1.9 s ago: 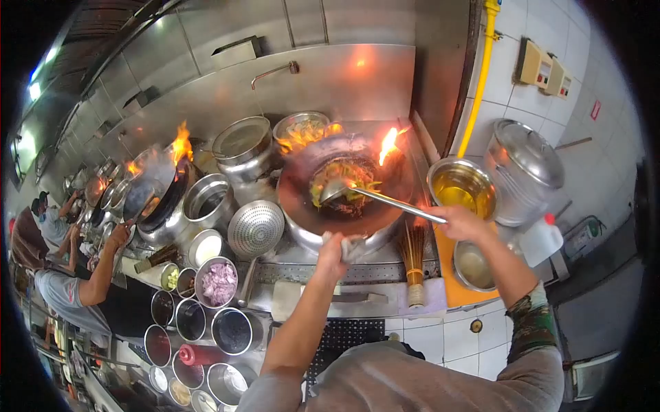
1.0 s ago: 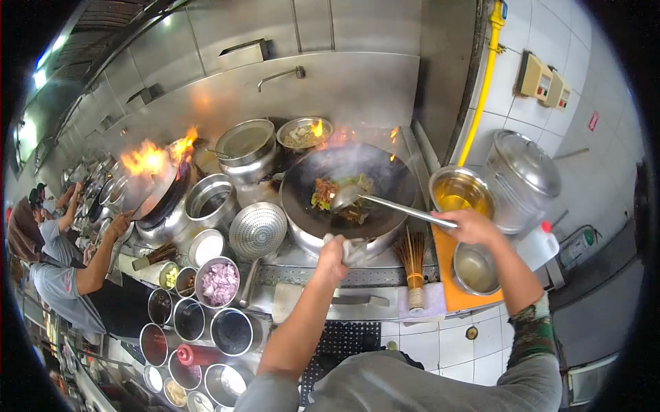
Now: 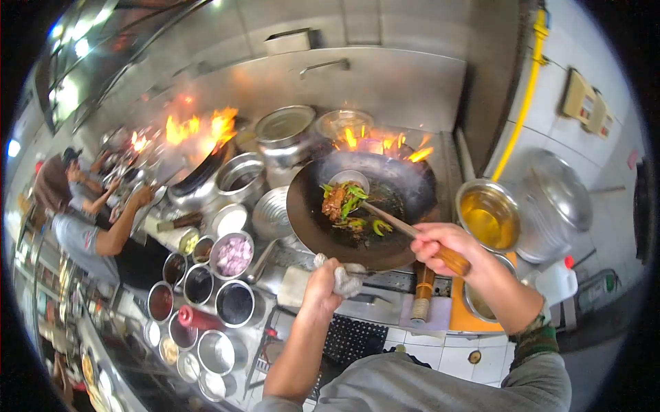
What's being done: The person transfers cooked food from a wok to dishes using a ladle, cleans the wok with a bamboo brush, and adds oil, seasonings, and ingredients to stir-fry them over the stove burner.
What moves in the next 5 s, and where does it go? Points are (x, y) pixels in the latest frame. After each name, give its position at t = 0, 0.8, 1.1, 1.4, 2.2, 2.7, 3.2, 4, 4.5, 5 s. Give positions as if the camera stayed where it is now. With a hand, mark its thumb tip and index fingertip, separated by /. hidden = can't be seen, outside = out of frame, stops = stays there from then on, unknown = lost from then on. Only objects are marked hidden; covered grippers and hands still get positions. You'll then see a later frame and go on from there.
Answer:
large black wok: (361, 209) outside outside outside outside outside outside outside outside outside
steel ladle with wooden handle: (397, 222) (184, 403) outside outside outside outside outside outside outside outside
grey cloth: (344, 281) outside outside outside outside outside outside outside outside outside
left hand: (339, 261)/(349, 259) outside outside outside outside outside outside outside outside outside
right hand: (420, 235)/(416, 234) (220, 406)/(205, 399) outside outside outside outside outside outside outside outside

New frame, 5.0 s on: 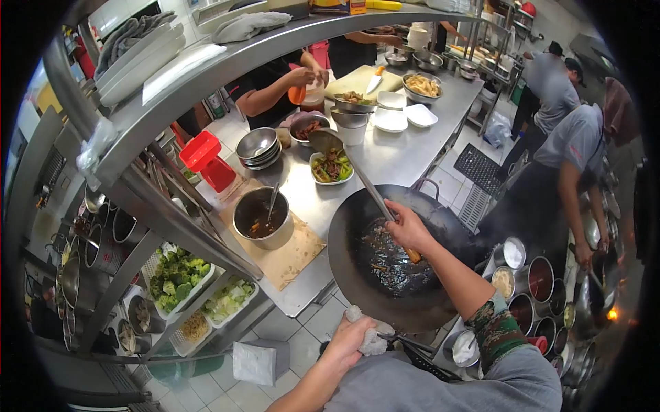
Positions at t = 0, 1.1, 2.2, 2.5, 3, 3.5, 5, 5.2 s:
large black wok: (400, 257) (512, 404) hidden hidden hidden hidden hidden hidden
grey cloth: (371, 335) outside outside outside stops
left hand: (375, 325)/(374, 310) outside outside outside unknown

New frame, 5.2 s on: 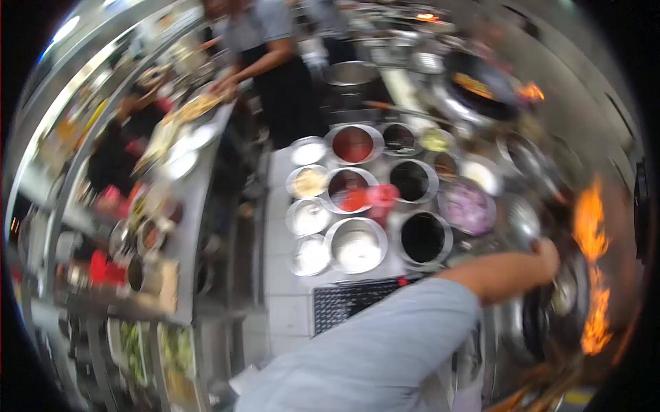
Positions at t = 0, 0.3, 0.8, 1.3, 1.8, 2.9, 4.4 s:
steel ladle with wooden handle: (560, 283) (563, 288) (581, 295) (561, 272) (578, 343) outside outside
grey cloth: (467, 283) (467, 283) (467, 283) (467, 283) (467, 283) (467, 283) (532, 317)
bamboo wok brush: hidden (596, 311) (592, 328) (599, 345) hidden (591, 293) (586, 317)
left hand: (541, 273)/(543, 267) (561, 280)/(554, 268) (583, 278)/(581, 266) (525, 257)/(529, 248) (549, 366)/(548, 358) (542, 338)/(546, 329) (548, 297)/(545, 313)
right hand: (525, 403)/(529, 395) (573, 338)/(576, 334) (569, 343)/(568, 340) (584, 355)/(581, 353) unknown

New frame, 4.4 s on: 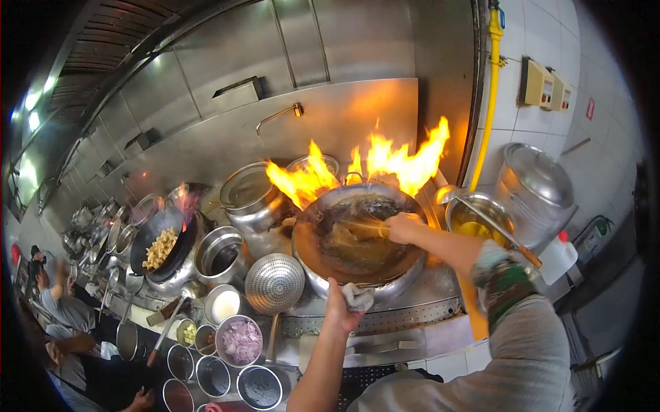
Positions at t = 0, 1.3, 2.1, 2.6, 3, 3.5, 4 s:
large black wok: (361, 235) (299, 211) (256, 137) (292, 195) (402, 220) (370, 248) (357, 234)
grey cloth: (357, 297) (289, 274) (264, 156) (274, 236) (342, 275) (346, 309) (354, 293)
bamboo wok brush: (371, 229) (454, 214) (476, 294) (465, 267) (444, 199) (446, 184) (354, 254)
left hand: (339, 279)/(357, 279) (275, 248)/(283, 250) (268, 159)/(256, 158) (262, 221)/(263, 221) (351, 277)/(342, 262) (344, 295)/(340, 288) (356, 280)/(355, 280)
right hand: (398, 230)/(397, 227) (489, 234)/(485, 216) (495, 326)/(501, 313) (489, 301)/(494, 283) (452, 235)/(457, 222) (450, 208)/(449, 194) (382, 254)/(376, 241)

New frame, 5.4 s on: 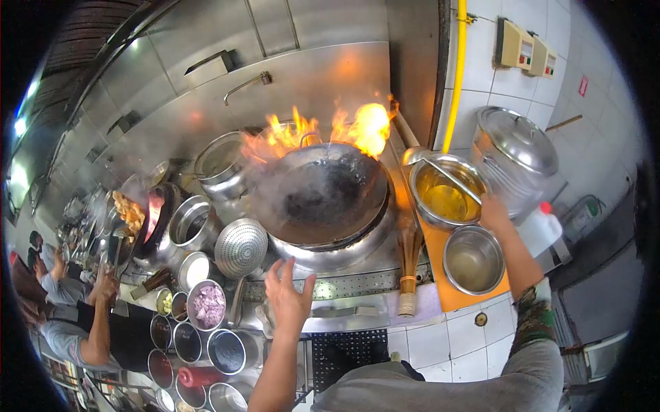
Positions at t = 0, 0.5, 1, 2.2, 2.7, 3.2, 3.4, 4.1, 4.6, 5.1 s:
large black wok: (318, 196) (331, 201) (329, 197) (321, 199) stops
steel ladle with wooden handle: (450, 177) (485, 213) (490, 213) hidden hidden (383, 224) (389, 222) (387, 225) (385, 237) (384, 234)
plastic jug of red oil: hidden hidden hidden hidden hidden outside outside (262, 199) (297, 191) (292, 187)
left hand: (312, 279)/(292, 260) (330, 248)/(324, 246) (335, 246)/(330, 246) outside unknown
right hand: (484, 215)/(485, 200) (496, 248)/(496, 223) (502, 255)/(501, 231) (340, 242)/(343, 247) (364, 229)/(356, 230) (381, 269)/(375, 268) (391, 267)/(394, 243) (430, 249)/(410, 233) (406, 249)/(392, 237) (404, 240)/(391, 231)

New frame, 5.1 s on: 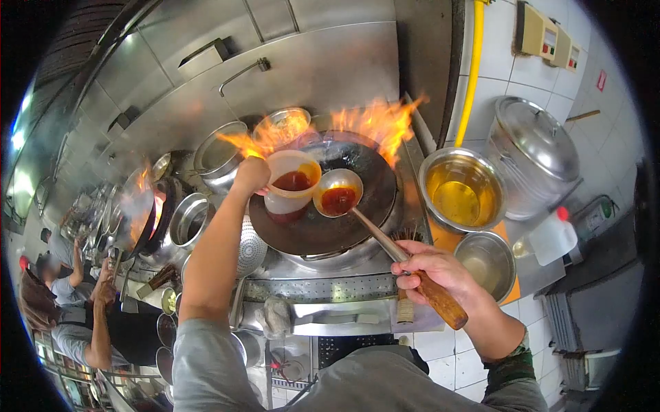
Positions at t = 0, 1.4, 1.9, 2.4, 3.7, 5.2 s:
steel ladle with wooden handle: (387, 244) hidden hidden (390, 209) (365, 197) (301, 242)
plastic jug of red oil: (290, 185) outside outside hidden hidden hidden
steel bowl for meat pieces: outside outside outside outside (203, 236) outside
left hand: (264, 170)/(263, 177) outside outside outside (212, 264)/(212, 264) outside
right hand: (404, 263)/(392, 249) (347, 272)/(332, 249) (340, 265)/(330, 247) (406, 283)/(408, 254) (417, 252)/(403, 226) (185, 314)/(183, 311)

